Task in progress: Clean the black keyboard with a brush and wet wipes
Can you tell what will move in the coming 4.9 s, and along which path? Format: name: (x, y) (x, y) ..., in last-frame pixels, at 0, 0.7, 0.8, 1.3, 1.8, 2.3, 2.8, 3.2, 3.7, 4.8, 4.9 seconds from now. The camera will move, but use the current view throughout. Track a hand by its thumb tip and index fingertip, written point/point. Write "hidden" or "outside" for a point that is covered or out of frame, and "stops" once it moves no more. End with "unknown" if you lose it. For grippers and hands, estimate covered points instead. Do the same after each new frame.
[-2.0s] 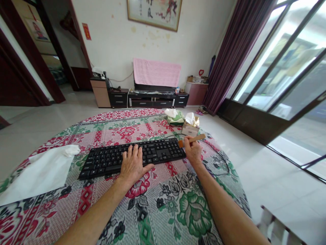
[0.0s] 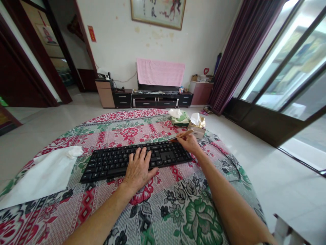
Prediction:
black keyboard: (137, 159) (141, 157) (141, 157) (139, 144) (142, 143) stops
wooden-handled brush with orange bristles: (181, 135) (183, 140) (183, 140) (195, 132) (195, 133) (195, 135) stops
right hand: (177, 139)/(176, 138) (183, 136)/(180, 139) (182, 136)/(180, 140) (193, 128)/(189, 126) (189, 130)/(186, 128) (188, 135)/(184, 131) stops

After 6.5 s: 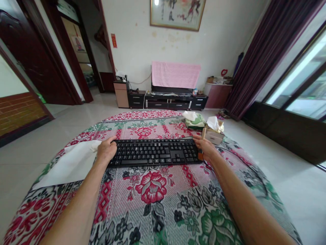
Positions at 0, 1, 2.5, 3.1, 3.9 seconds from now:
wooden-handled brush with orange bristles: (203, 143) (192, 140) (197, 138) (189, 140) (193, 140)
left hand: (115, 143)/(117, 138) (157, 159)/(151, 147) (157, 161)/(151, 146) (156, 160)/(152, 146) (157, 164)/(153, 147)
right hand: (193, 141)/(192, 136) (186, 136)/(183, 139) (193, 137)/(191, 139) (189, 139)/(187, 140) (194, 138)/(191, 142)

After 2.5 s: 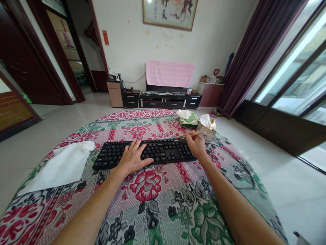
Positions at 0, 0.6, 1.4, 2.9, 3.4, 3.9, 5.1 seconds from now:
wooden-handled brush with orange bristles: (190, 135) (183, 138) (186, 138) (190, 140) (192, 140) (196, 139) (191, 141)
right hand: (187, 135)/(184, 137) (182, 136)/(181, 138) (187, 136)/(185, 139) (190, 138)/(188, 142) (190, 139)/(190, 143) (194, 139)/(195, 144) (190, 140)/(189, 145)

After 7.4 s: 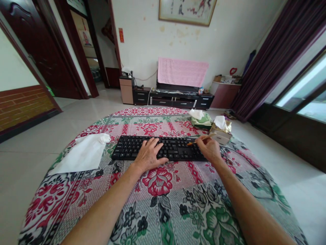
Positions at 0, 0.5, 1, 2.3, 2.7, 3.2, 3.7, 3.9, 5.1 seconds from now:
wooden-handled brush with orange bristles: (199, 140) (181, 135) (177, 134) (176, 135) (171, 136) (170, 136) (166, 135) stops
left hand: (166, 159)/(163, 145) (161, 150)/(156, 142) (161, 150)/(156, 142) (161, 150)/(156, 141) (155, 146)/(152, 140) (151, 144)/(147, 140) (152, 144)/(147, 141) (152, 144)/(147, 141) (151, 144)/(149, 137)
right hand: (198, 139)/(197, 141) (179, 134)/(177, 136) (176, 132)/(174, 135) (173, 135)/(171, 137) (168, 136)/(166, 138) (167, 136)/(165, 138) (163, 133)/(161, 136) (162, 133)/(160, 135) (160, 134)/(158, 137)

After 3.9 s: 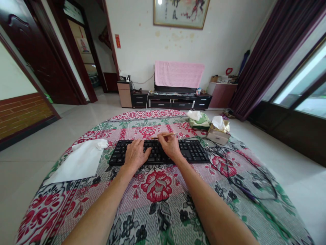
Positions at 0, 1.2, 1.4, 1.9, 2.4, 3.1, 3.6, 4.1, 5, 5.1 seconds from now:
wooden-handled brush with orange bristles: (163, 136) (164, 137) (159, 138) (154, 139) (165, 136) (162, 139) (166, 139) (167, 141) (176, 140) (183, 139)
left hand: (150, 148)/(145, 145) (149, 148)/(147, 141) (150, 147)/(149, 140) (146, 144)/(148, 142) (140, 144)/(142, 138) (142, 144)/(134, 140) (142, 145)/(134, 140) (143, 145)/(136, 140) (147, 147)/(145, 143) (147, 147)/(144, 143)
right hand: (160, 135)/(158, 138) (158, 137)/(157, 140) (155, 138)/(154, 140) (153, 138)/(152, 140) (164, 133)/(164, 137) (159, 138)/(159, 139) (165, 139)/(164, 142) (167, 140)/(166, 142) (175, 139)/(175, 141) (181, 138)/(181, 140)

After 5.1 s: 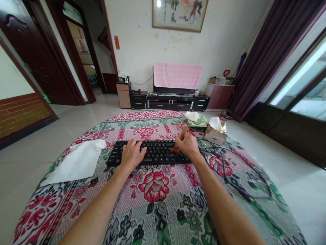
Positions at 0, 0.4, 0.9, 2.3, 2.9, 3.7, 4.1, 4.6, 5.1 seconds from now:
wooden-handled brush with orange bristles: (180, 140) (178, 141) (191, 138) (189, 141) (180, 146) (193, 141) (201, 139) (207, 139) (208, 140)
left hand: (145, 147)/(142, 143) (145, 148)/(142, 143) (145, 148)/(142, 143) (144, 147)/(144, 148) (146, 150)/(146, 150) (150, 152)/(151, 149) (153, 155)/(154, 152) stops
right hand: (178, 138)/(178, 141) (177, 140)/(178, 143) (189, 137)/(189, 139) (181, 142)/(182, 145) (175, 145)/(174, 150) (187, 140)/(186, 144) (195, 137)/(194, 141) (201, 137)/(199, 140) (204, 138)/(201, 142)

